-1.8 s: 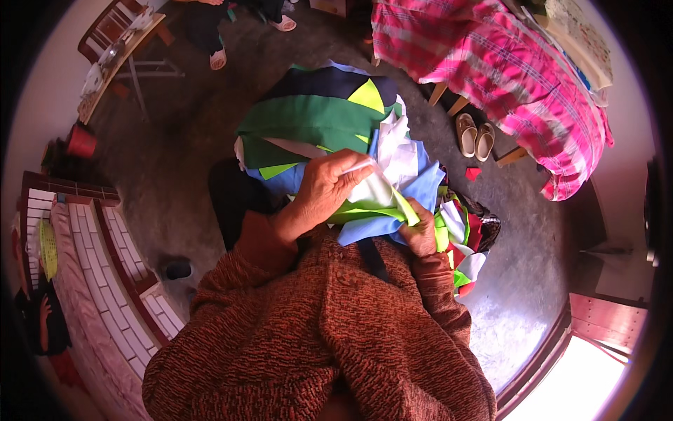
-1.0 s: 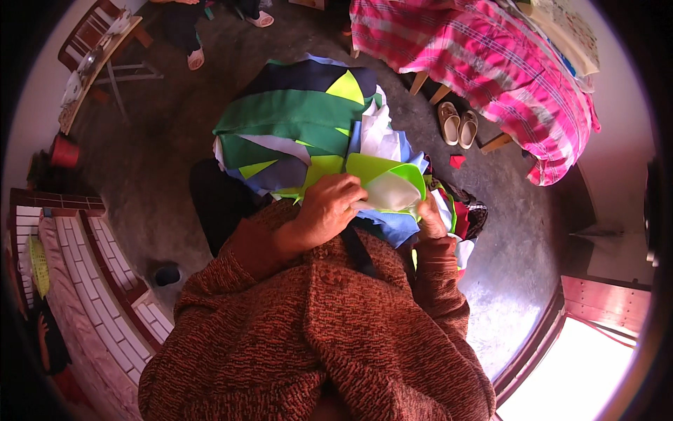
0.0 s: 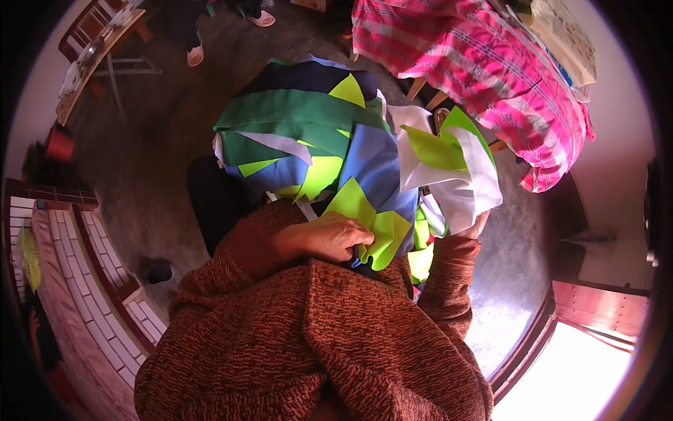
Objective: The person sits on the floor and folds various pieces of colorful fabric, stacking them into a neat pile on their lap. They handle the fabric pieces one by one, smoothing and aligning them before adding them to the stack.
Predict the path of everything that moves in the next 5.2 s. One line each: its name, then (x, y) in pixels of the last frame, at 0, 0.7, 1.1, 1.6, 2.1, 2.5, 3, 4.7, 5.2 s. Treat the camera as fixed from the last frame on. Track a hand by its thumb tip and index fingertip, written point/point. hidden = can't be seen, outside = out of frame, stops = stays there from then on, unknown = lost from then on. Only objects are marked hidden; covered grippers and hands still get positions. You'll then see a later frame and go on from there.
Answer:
long white fabric piece: (457, 186) (432, 158) (376, 154) (349, 191) (337, 189) (326, 166) (245, 108) (256, 110) (234, 90)
lime green triangular fabric piece: (433, 151) (407, 128) (361, 179) (351, 158) (341, 138) (352, 133) (366, 126) hidden hidden
lime green wide fabric piece: (373, 223) (378, 230) (367, 221) (360, 229) stops
left hand: (348, 250)/(359, 244) (369, 255)/(398, 257) (359, 262)/(379, 253) (348, 188)/(348, 142) (336, 174)/(332, 159) (312, 130)/(310, 133) (197, 84)/(208, 81) (277, 119)/(253, 110) (201, 87)/(205, 86)
right hand: (475, 182)/(461, 159) (470, 133)/(440, 117) (400, 145)/(373, 136) (377, 150)/(356, 147) (368, 151)/(349, 150) (369, 135)/(352, 134) (375, 137)/(361, 136) unknown

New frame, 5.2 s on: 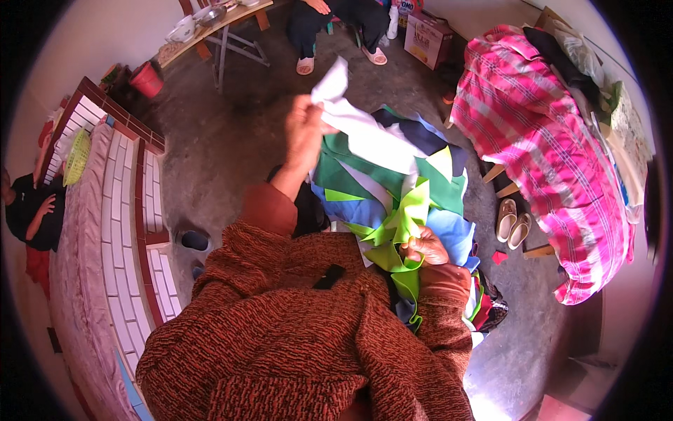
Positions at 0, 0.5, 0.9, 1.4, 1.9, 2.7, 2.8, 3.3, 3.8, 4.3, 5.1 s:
long white fabric piece: (363, 128) (279, 51) (392, 38) (392, 154) (390, 152) (391, 154) (383, 165) stops
lime green triangular fabric piece: hidden hidden (412, 205) (411, 209) (412, 207) (419, 206) (421, 206) (423, 203) (337, 147) (340, 75) (400, 134)
left hand: (322, 105)/(325, 105) outside outside (359, 152)/(357, 152) (326, 140)/(314, 130) (388, 185)/(389, 162) (389, 197)/(390, 176) (402, 229)/(411, 201) (305, 129)/(315, 125) (372, 103)/(368, 90) (410, 165)/(411, 136)

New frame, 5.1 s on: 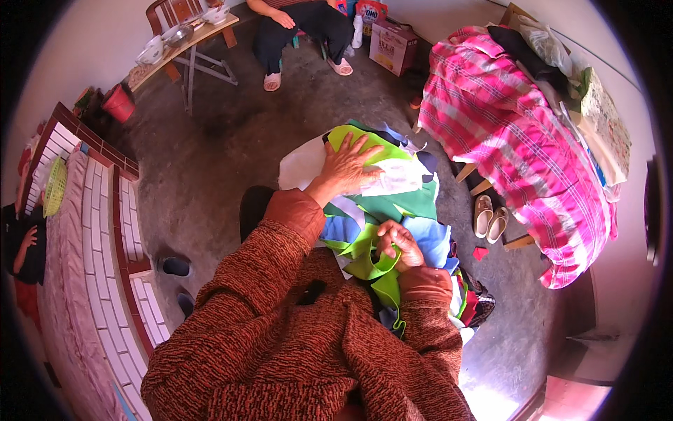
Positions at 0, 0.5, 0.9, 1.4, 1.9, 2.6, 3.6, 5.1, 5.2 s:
lime green tapered fabric piece: (368, 256) (383, 244) (374, 235) (358, 206) (358, 204) (339, 208) (322, 207) stops
lime green wide fabric piece: (387, 290) (387, 290) (387, 290) (387, 290) (387, 290) (387, 290) (393, 294) (405, 195) (406, 195)
light blue fabric piece: (428, 240) (428, 240) (428, 240) (428, 240) (428, 240) (428, 240) (428, 240) (406, 277) (406, 278)
left hand: (380, 175)/(379, 147) (392, 210)/(392, 183) (384, 236)/(377, 225) (332, 200)/(328, 193) (344, 198)/(345, 182) (386, 244)/(394, 219) (390, 289)/(386, 276) (390, 208)/(397, 178) (391, 211)/(398, 182)
right hand: (396, 228)/(380, 233) (436, 217)/(420, 213) (427, 227)/(421, 214) (426, 222)/(416, 198) (429, 218)/(421, 208) (478, 237)/(478, 228) (455, 224)/(452, 215) (415, 248)/(432, 233) (417, 249)/(432, 235)

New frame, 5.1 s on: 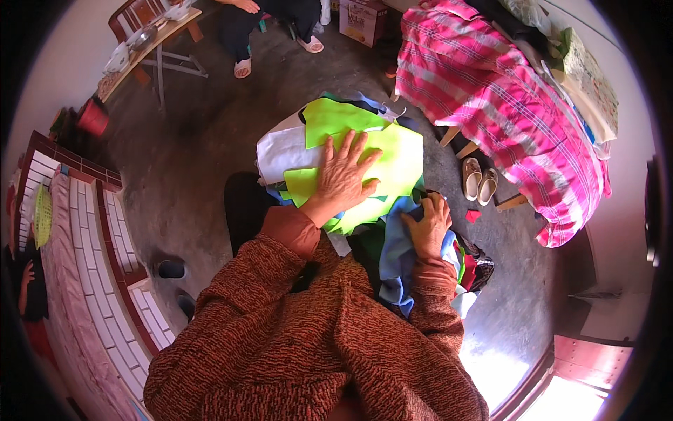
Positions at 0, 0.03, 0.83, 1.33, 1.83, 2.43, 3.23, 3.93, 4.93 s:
light blue fabric piece: (400, 247) (400, 249) (412, 278) (416, 273) (424, 269) (470, 266) (459, 275) stops
large lime green fabric piece: hidden hidden hidden (448, 297) (448, 297) (448, 297) (427, 302) (472, 246) (426, 198)
left hand: (375, 178)/(378, 147) (376, 181)/(380, 151) (392, 133)/(376, 119) (379, 138)/(391, 116) (379, 149)/(386, 128) (377, 149)/(386, 129) (375, 145)/(383, 126) (389, 155)/(394, 137) (400, 217)/(418, 206)
right hand: (406, 217)/(421, 200) (408, 218)/(422, 203) (429, 272)/(430, 260) (418, 270)/(422, 258) (432, 262)/(436, 255) (481, 276)/(478, 266) (426, 302)/(430, 293) (466, 269)/(473, 264) (445, 201)/(446, 183)

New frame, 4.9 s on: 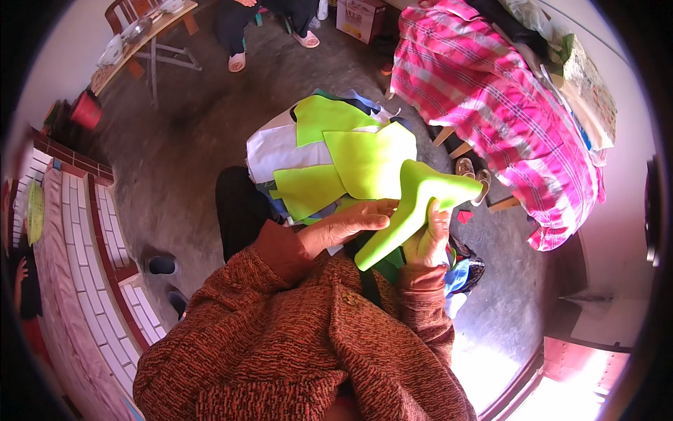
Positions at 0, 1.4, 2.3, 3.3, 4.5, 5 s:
large lime green fabric piece: (416, 202) (335, 124) (360, 145) (304, 114) stops
wide white fabric piece: hidden hidden hidden (431, 259) (480, 264) (478, 180)
left hand: (389, 219)/(408, 207) (296, 113)/(310, 89) (341, 139)/(348, 120) (333, 137)/(341, 117) (339, 138)/(347, 117) (380, 171)/(384, 125)
right hand: (435, 203)/(438, 184) (380, 123)/(392, 103) (480, 223)/(479, 213) (410, 267)/(421, 255) (502, 271)/(504, 269) (536, 192)/(528, 164)

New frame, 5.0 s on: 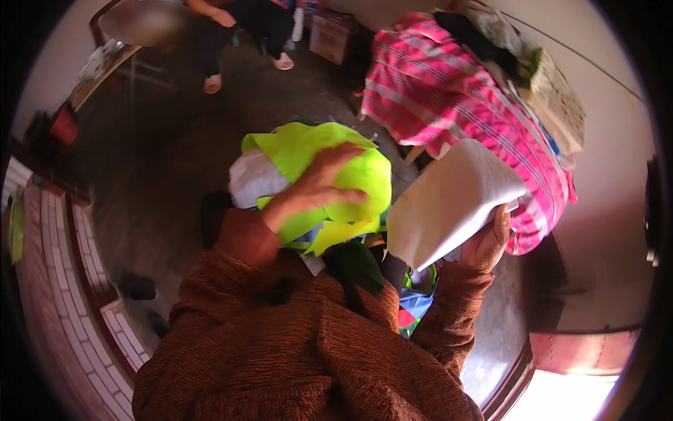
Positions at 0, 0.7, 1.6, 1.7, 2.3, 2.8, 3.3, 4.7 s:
wide white fabric piece: (452, 200) (333, 153) (328, 186) (322, 178) (341, 158) (330, 176) (327, 189) (347, 185)
left hand: (362, 196)/(364, 153) (275, 144)/(276, 136) (283, 209)/(287, 201) (276, 183)/(280, 171) (294, 182)/(300, 176) (257, 188)/(261, 184) (263, 234)/(265, 232) (326, 195)/(326, 165)
right hand: (507, 207)/(498, 182) (391, 160)/(392, 144) (351, 190)/(359, 181) (358, 168)/(362, 159) (385, 171)/(380, 167) (374, 202)/(372, 200) (376, 204)/(373, 204) (404, 277)/(411, 283)

